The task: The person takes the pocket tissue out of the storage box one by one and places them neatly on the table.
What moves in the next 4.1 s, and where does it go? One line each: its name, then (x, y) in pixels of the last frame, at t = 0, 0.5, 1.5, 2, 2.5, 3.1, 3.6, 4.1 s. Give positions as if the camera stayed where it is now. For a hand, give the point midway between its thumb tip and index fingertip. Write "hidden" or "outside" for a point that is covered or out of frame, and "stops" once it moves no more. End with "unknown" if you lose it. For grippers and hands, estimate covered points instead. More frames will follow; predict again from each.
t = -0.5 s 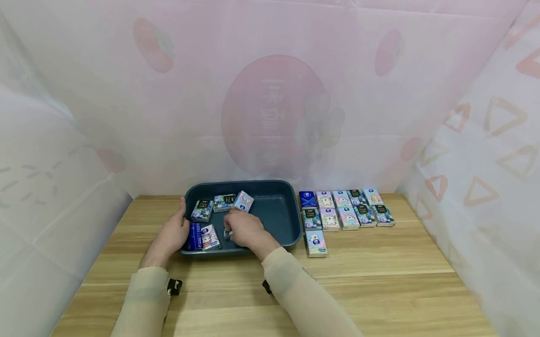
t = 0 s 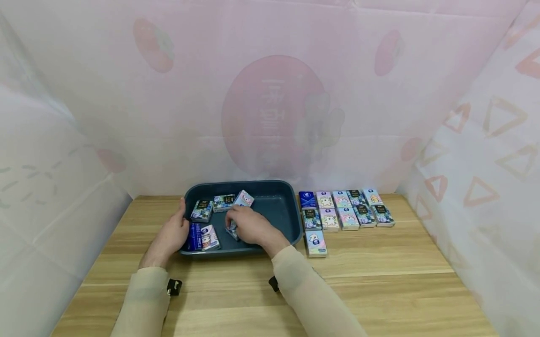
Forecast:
dark floral tissue pack: (233, 230) (236, 225) (243, 219) (263, 218) (280, 219) (299, 220) (324, 228) (332, 237)
right hand: (227, 225) (233, 220) (236, 219) (253, 217) (271, 219) (290, 220) (311, 229) (323, 237)

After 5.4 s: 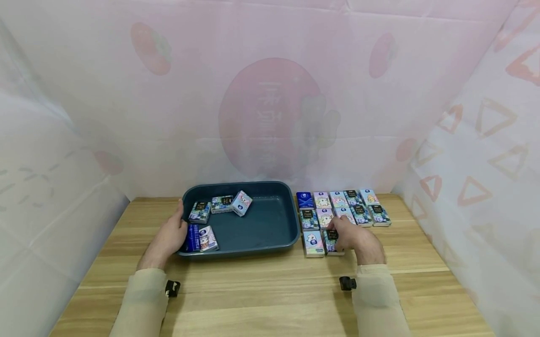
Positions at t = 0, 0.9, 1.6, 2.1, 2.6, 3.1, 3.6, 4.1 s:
pink cartoon tissue pack: (208, 239) (208, 239) (208, 239) (208, 239) (208, 239) (207, 239) (211, 237) (222, 231)
right hand: (326, 240) (297, 216) (261, 215) (236, 220) (205, 233) (197, 238) (202, 237) (216, 229)

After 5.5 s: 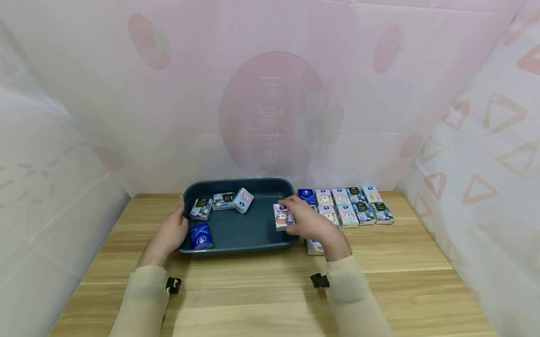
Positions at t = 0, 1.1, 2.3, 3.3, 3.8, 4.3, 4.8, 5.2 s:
pink cartoon tissue pack: (284, 216) (335, 219) (356, 238) stops
right hand: (275, 214) (324, 218) (347, 237) (328, 218) (301, 205) (273, 203) (250, 202) (241, 201)

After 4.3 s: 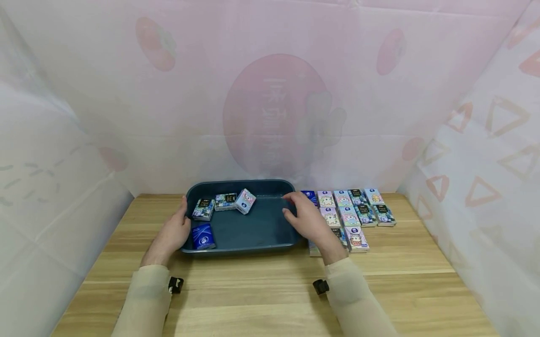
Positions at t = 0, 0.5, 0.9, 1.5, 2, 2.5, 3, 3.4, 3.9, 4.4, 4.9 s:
light blue cartoon tissue pack: (245, 200) (245, 200) (245, 200) (244, 200) (241, 206) (244, 215) (249, 220) (249, 222) (254, 222) (257, 225) (265, 217)
right hand: (275, 204) (252, 203) (244, 201) (232, 201) (230, 206) (233, 214) (240, 215) (238, 219) (242, 221) (246, 218) (257, 209)

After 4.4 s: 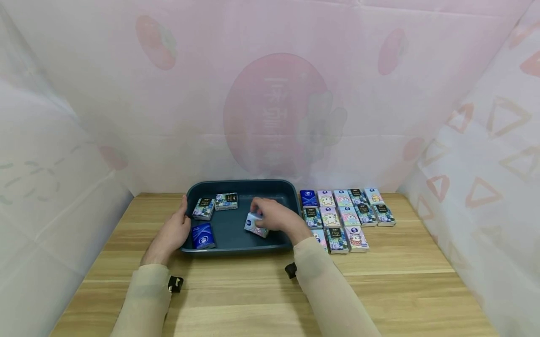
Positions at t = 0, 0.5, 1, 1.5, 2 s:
light blue cartoon tissue pack: (257, 225) (265, 216) (284, 210) (306, 207) (325, 206)
right hand: (246, 218) (257, 209) (278, 202) (300, 199) (317, 199)

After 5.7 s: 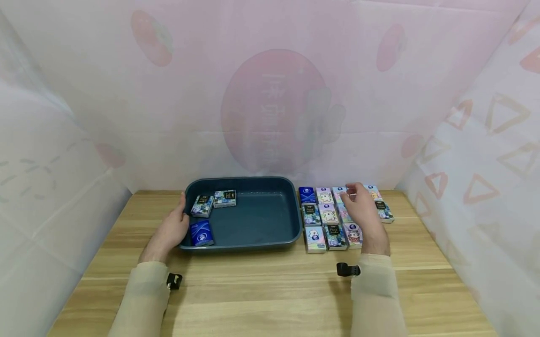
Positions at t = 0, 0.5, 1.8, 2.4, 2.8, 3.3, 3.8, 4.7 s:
royal blue tissue pack: (202, 234) (202, 234) (202, 234) (202, 234) (201, 234) (206, 232) (215, 230) (223, 227)
right hand: (336, 189) (308, 189) (222, 211) (199, 225) (189, 233) (195, 233) (206, 229) (213, 226)

